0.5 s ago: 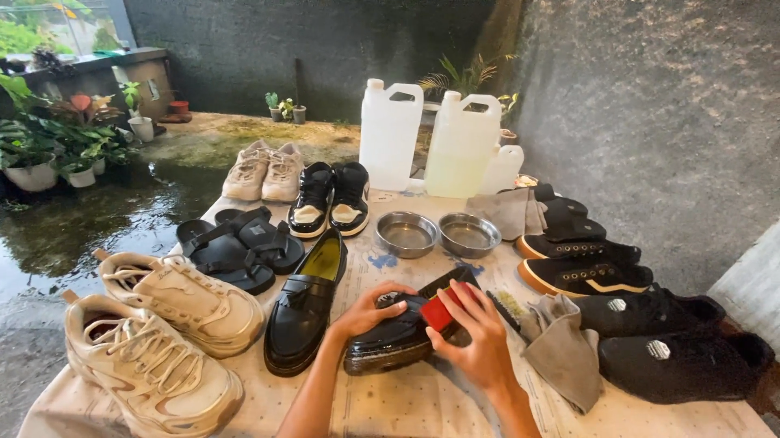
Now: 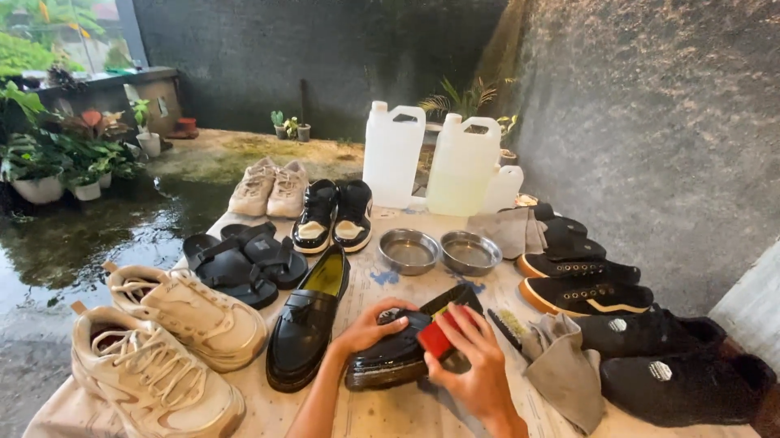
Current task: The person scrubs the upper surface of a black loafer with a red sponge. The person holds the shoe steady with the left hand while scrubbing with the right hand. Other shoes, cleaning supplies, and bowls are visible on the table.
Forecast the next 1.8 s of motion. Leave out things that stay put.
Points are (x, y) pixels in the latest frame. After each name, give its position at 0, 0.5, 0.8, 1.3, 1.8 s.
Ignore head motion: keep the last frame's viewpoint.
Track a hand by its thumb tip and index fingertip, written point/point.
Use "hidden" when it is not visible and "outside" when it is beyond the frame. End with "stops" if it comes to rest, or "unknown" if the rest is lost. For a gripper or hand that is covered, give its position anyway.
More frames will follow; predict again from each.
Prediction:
red scrubbing sponge: (438, 337) (434, 347) (428, 336) (427, 349) (487, 341)
black leather loafer: (408, 344) (408, 345) (405, 346) (407, 345) (412, 329)
right hand: (429, 355)/(438, 317) (426, 369)/(433, 327) (418, 354)/(427, 316) (417, 372)/(422, 320) (470, 365)/(493, 335)

